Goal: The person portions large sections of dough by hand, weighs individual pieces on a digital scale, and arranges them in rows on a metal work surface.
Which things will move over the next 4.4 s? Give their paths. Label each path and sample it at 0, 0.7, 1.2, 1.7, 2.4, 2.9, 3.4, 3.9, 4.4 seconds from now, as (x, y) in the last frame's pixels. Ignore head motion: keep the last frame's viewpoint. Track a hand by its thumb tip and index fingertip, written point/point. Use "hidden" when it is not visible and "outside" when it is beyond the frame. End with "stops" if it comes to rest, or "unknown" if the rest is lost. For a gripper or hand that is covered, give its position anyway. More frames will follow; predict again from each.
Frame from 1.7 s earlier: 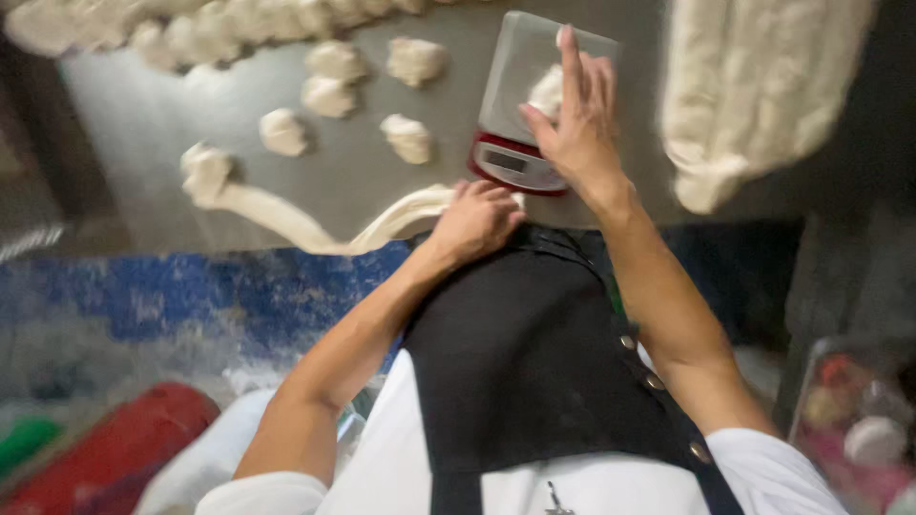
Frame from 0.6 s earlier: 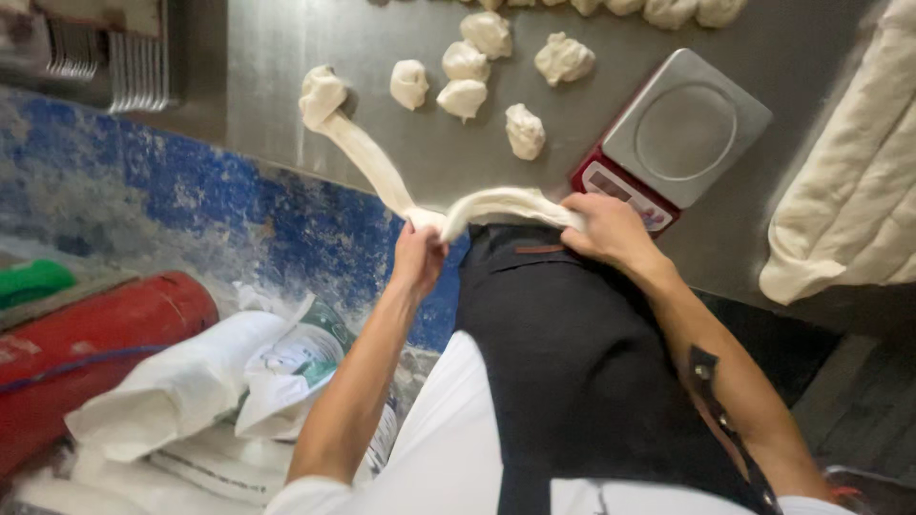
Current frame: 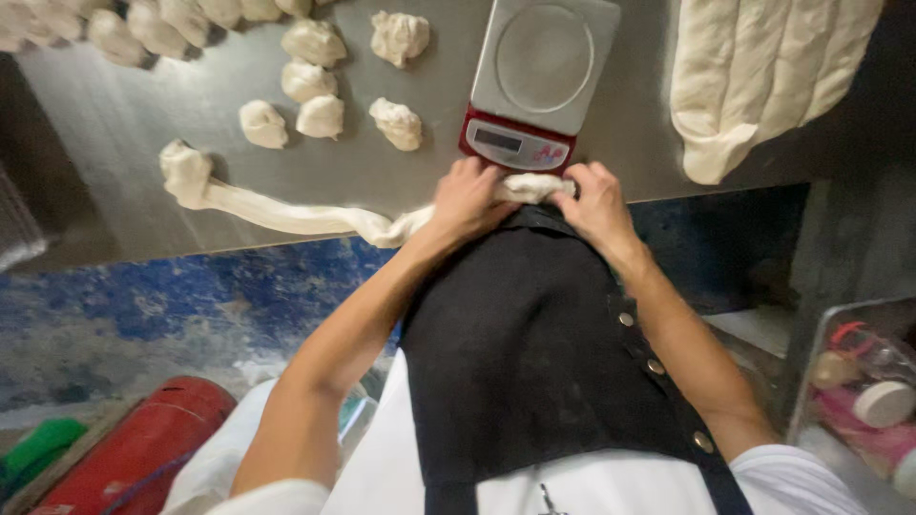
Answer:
long dough rope: (365, 223) (380, 222) (362, 226) (354, 211) (366, 210) (367, 215) (362, 229) (357, 211) (345, 220)
small dough piece: hidden (555, 162) (605, 252) (613, 6) stops
left hand: (507, 208)/(497, 171) (535, 206)/(529, 134) (514, 166)/(506, 144) (494, 169)/(491, 171) (529, 214)/(531, 176) (515, 207)/(525, 181) (531, 200)/(518, 189) (511, 178)/(507, 204) (522, 181)/(523, 172)
right hand: (553, 193)/(565, 173) (539, 140)/(547, 155) (572, 312)/(598, 204) (545, 155)/(555, 101) (534, 202)/(528, 194) (525, 200)/(522, 186) (590, 122)/(602, 89) (525, 196)/(519, 165) (634, 82)/(638, 35)

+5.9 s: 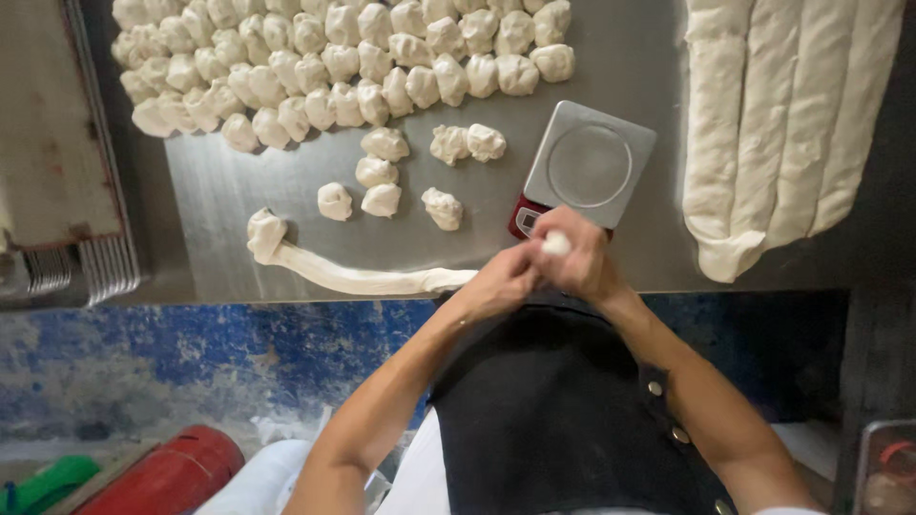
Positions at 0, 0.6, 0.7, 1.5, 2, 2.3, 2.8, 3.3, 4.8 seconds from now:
long dough rope: (384, 282) (361, 268) (364, 280) (375, 282) (365, 290) (369, 269) (357, 269) (347, 260) (371, 264)
small dough piece: (555, 245) (545, 332) (622, 194) (605, 175) (605, 175) (605, 175) (605, 175) (588, 130) (577, 11)
left hand: (549, 275)/(556, 259) (509, 227)/(507, 214) (505, 235)/(508, 216) (518, 264)/(517, 258) (510, 257)/(510, 266) (516, 253)/(516, 277) (515, 253)/(518, 243) (499, 234)/(497, 203) (532, 246)/(531, 226)
right hand: (538, 239)/(544, 226) (535, 364)/(546, 294) (575, 199)/(598, 157) (538, 266)/(541, 263) (552, 211)/(571, 186) (521, 269)/(516, 252) (638, 175)/(634, 155) (549, 133)/(574, 94) (530, 223)/(534, 215)

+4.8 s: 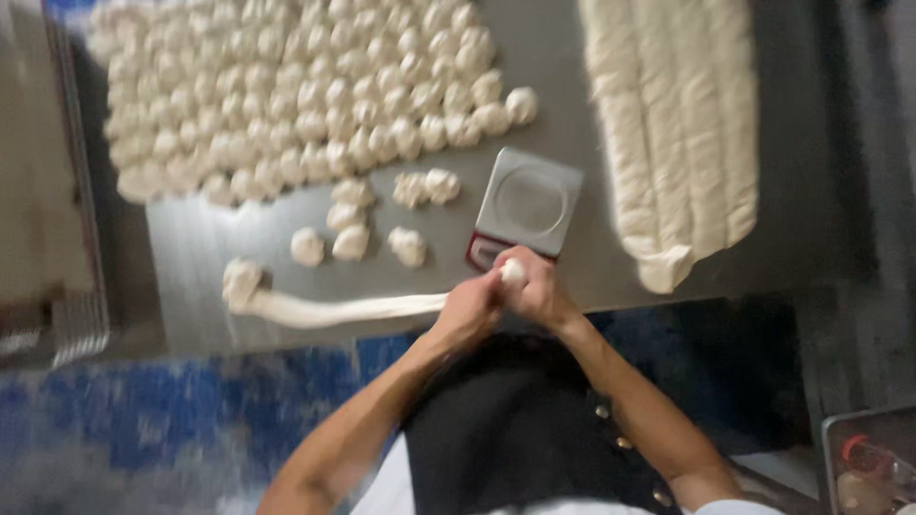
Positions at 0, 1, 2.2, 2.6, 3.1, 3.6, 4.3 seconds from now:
long dough rope: (365, 308) (403, 276) (441, 225) (399, 267) (301, 302) (369, 298) (426, 220)
small dough piece: (512, 272) (565, 196) (565, 196) (565, 196) (564, 168) (559, 110) (559, 110)
left hand: (508, 291)/(506, 274) (491, 288)/(490, 280) (506, 289)/(511, 308) (482, 277)/(486, 292) (440, 276)/(432, 255) (298, 260)/(297, 255) (517, 286)/(517, 261)
right hand: (504, 266)/(507, 261) (528, 267)/(525, 251) (512, 295)/(514, 280) (546, 248)/(544, 248) (558, 165)/(564, 152) (550, 190)/(546, 188) (504, 246)/(511, 248)

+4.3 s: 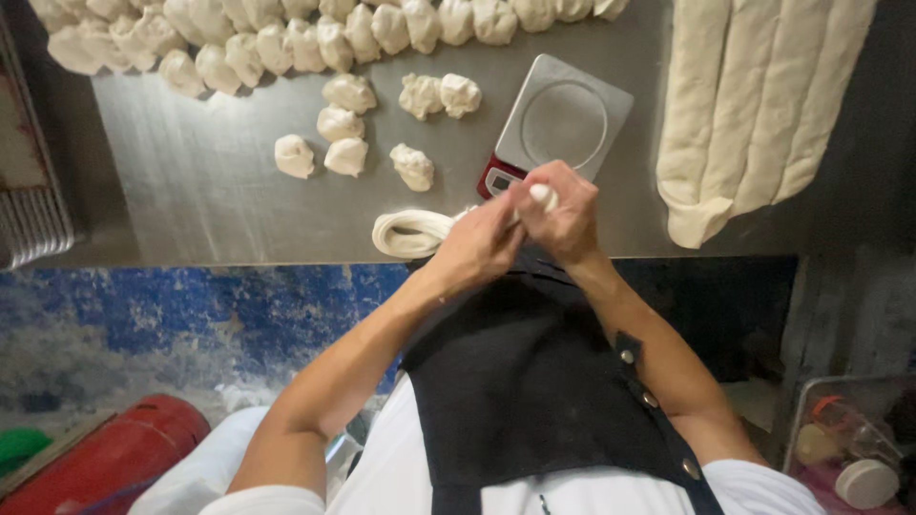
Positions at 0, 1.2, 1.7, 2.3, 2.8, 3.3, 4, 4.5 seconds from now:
long dough rope: (415, 233) (503, 210) (489, 209) (509, 227) stops
small dough piece: (542, 196) (561, 145) (561, 145) (555, 143) (584, 132) (586, 132) (568, 121) (568, 121)
left hand: (524, 232)/(526, 200) (509, 222)/(510, 226) (515, 248)/(508, 258) (540, 249)/(546, 199) (573, 206)/(575, 196) (582, 152)/(586, 100) (591, 171)/(583, 188) (513, 205)/(504, 206)
right hand: (513, 185)/(522, 185) (519, 228)/(519, 214) (531, 250)/(527, 247) (556, 157)/(572, 148) (589, 140)/(598, 125) (626, 176)/(628, 169) (599, 176)/(609, 174) (537, 142)/(569, 99)

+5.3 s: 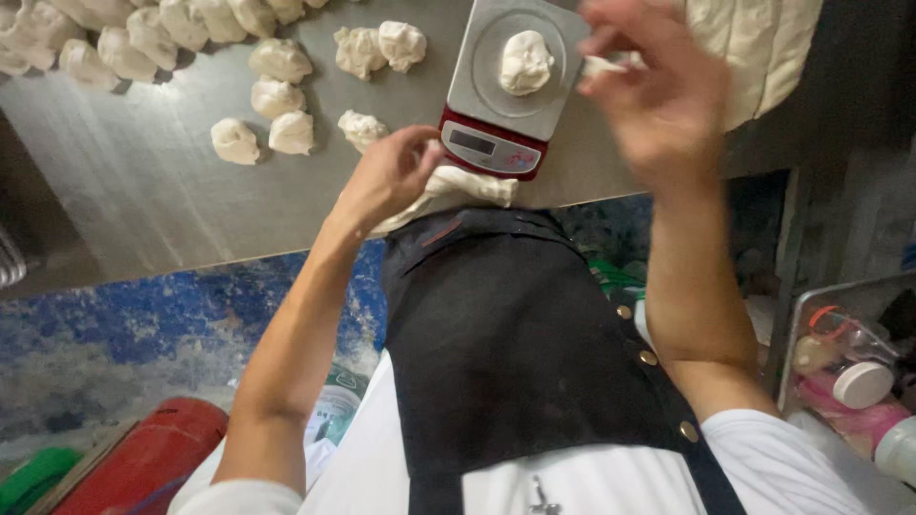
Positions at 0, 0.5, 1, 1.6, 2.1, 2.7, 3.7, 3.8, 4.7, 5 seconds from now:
long dough rope: (441, 193) (411, 201) (386, 187) (437, 193) (424, 176) (368, 205) (397, 179) (397, 176) (365, 182) (363, 182)
small dough piece: (525, 63) (523, 57) outside stops
small dough piece: hidden hidden hidden (492, 134) (592, 323) (506, 26) (506, 26) (506, 26) outside outside
left hand: (442, 152)/(435, 140) (456, 199)/(452, 180) (457, 163)/(461, 166) (466, 163)/(477, 145) (454, 149)/(443, 164) (333, 201)/(319, 185) (498, 219)/(501, 177) (495, 213)/(503, 186) (443, 222)/(434, 177) (451, 181)/(449, 169)
right hand: (587, 79)/(594, 37) (492, 77)/(513, 46) outside (450, 136)/(468, 128) (490, 305)/(479, 299) (439, 175)/(426, 164) (512, 194)/(509, 185) (511, 196)/(505, 188) outside (475, 130)/(471, 108)

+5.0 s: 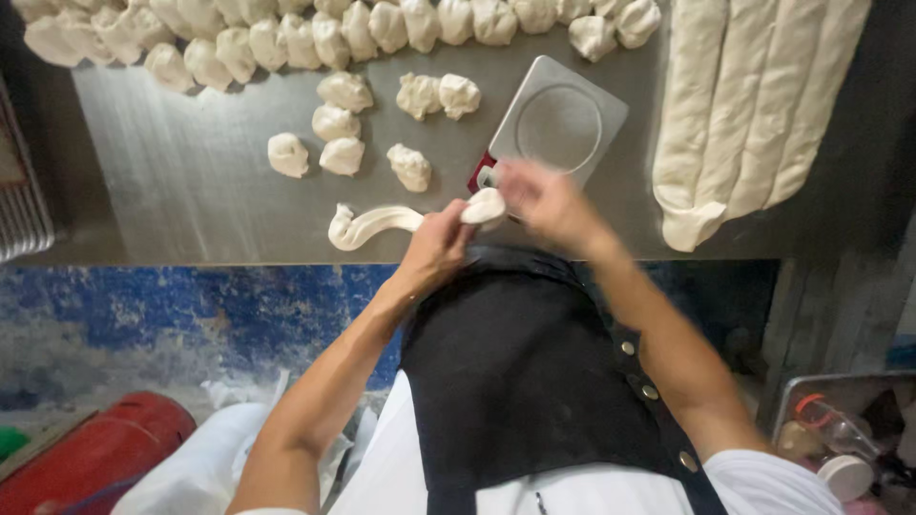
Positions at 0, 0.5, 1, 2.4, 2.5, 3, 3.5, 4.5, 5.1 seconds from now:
long dough rope: (405, 219) (431, 234) (438, 229) (426, 226) (427, 223) (419, 222) (419, 221) (422, 213) (412, 217)
small dough piece: hidden (543, 191) (544, 211) (547, 136) (547, 136) (547, 136) (547, 136) (547, 136) outside
left hand: (476, 226)/(475, 215) (521, 235)/(513, 208) (516, 228)/(517, 211) (500, 243)/(491, 231) (495, 240)/(494, 220) (501, 232)/(502, 249) (484, 222)/(495, 222) (491, 247)/(498, 204) (445, 194)/(448, 211)
right hand: (507, 184)/(504, 165) (521, 194)/(533, 189) (532, 200)/(531, 210) (621, 182)/(624, 149) (564, 177)/(579, 139) (503, 241)/(500, 231) (521, 182)/(545, 122) (555, 155)/(614, 85) outside

